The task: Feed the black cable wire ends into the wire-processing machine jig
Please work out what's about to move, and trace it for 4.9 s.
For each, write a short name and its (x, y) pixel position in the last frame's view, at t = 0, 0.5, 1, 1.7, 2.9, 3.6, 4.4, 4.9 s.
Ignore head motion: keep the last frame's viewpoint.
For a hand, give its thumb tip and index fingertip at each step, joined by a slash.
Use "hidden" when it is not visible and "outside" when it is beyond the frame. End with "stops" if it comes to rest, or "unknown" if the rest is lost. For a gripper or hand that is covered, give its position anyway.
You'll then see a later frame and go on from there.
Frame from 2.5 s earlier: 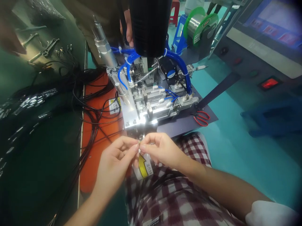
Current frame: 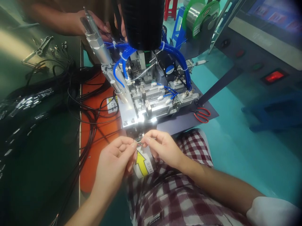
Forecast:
black cable with stripped wire ends: (106, 138) (106, 140) (106, 139) (106, 139) (104, 147) stops
left hand: (139, 141)/(133, 148) (140, 142)/(135, 149) (139, 142)/(134, 149) (137, 142)/(133, 148) (137, 142)/(142, 139) (133, 143)/(141, 137) stops
right hand: (142, 139)/(144, 145) (139, 146)/(142, 142) (138, 145)/(142, 148) (138, 145)/(143, 148) (145, 132)/(151, 139) (145, 133)/(151, 138) stops

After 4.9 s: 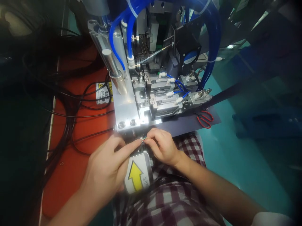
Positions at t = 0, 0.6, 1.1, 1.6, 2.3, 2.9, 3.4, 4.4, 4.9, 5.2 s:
right hand: (146, 138)/(148, 145) (147, 141)/(148, 139) (146, 137)/(150, 143) (145, 137)/(150, 143) (148, 139)/(151, 144) (147, 140)/(151, 144) (151, 136)/(154, 140) (147, 137)/(149, 142) (150, 135)/(150, 139) (146, 138)/(147, 142)

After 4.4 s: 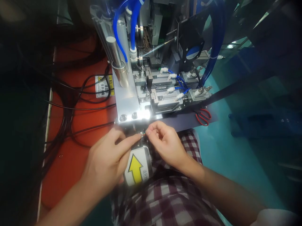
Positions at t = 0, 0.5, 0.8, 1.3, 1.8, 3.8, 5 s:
black cable with stripped wire ends: (84, 146) (84, 146) (84, 146) (83, 147) (83, 145) (94, 136) (94, 136)
right hand: (147, 132)/(149, 137) (150, 130)/(150, 133) (146, 132)/(147, 136) (146, 130)/(146, 135) (144, 129)/(153, 141) (172, 158)/(174, 168) (158, 183)/(161, 187)

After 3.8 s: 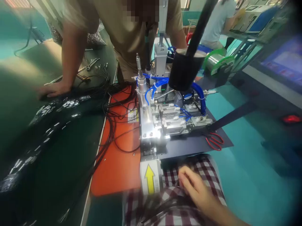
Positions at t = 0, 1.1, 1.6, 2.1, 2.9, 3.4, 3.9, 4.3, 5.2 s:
black cable with stripped wire ends: hidden outside outside (78, 179) (118, 219) (142, 190) (147, 194) (145, 198) (115, 183)
right hand: (181, 175)/(184, 186) (169, 199)/(173, 208) unknown

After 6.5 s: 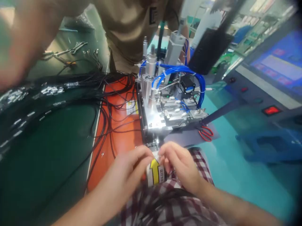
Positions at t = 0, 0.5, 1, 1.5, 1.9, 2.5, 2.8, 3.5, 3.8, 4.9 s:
black cable with stripped wire ends: (152, 156) (132, 146) (128, 143) (130, 142) (130, 140) (129, 142) (131, 143) (132, 144) (134, 143) (132, 145)
left hand: (152, 160)/(153, 171) (165, 155)/(160, 154) (154, 148)/(149, 155) (156, 148)/(151, 153) (158, 148)/(149, 152) (157, 150)/(152, 153) (163, 152)/(156, 154) (162, 154)/(157, 156) (161, 154)/(157, 154) (162, 155)/(156, 160)
right hand: (164, 148)/(162, 160) (164, 150)/(164, 155) (161, 150)/(161, 154) (160, 155)/(161, 159) (163, 154)/(164, 158) (160, 153)/(160, 156) (160, 151)/(162, 153) (161, 153)/(165, 155) (161, 154)/(164, 159) (159, 159)/(162, 161)

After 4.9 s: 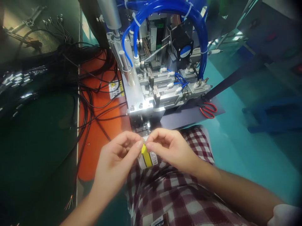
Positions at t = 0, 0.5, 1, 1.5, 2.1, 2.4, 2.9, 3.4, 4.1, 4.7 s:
black cable with stripped wire ends: (107, 135) (106, 135) (95, 147) (72, 164) (88, 139) (98, 133) (105, 133) (104, 133) (105, 132) (109, 131)
left hand: (146, 142)/(142, 147) (146, 142)/(143, 148) (145, 148)/(142, 151) (134, 154)/(130, 166) (143, 147)/(140, 152) (144, 144)/(140, 150) (144, 145)/(142, 151) (144, 144)/(142, 151) (145, 142)/(142, 148) (145, 146)/(141, 152)
right hand: (142, 147)/(148, 148) (144, 147)/(150, 146) (143, 148)/(148, 149) (134, 149)/(143, 155) (141, 149)/(147, 145) (140, 151)/(148, 147) (147, 148)/(149, 149) (150, 147)/(150, 148) (147, 144)/(150, 144) (150, 146)/(150, 148)

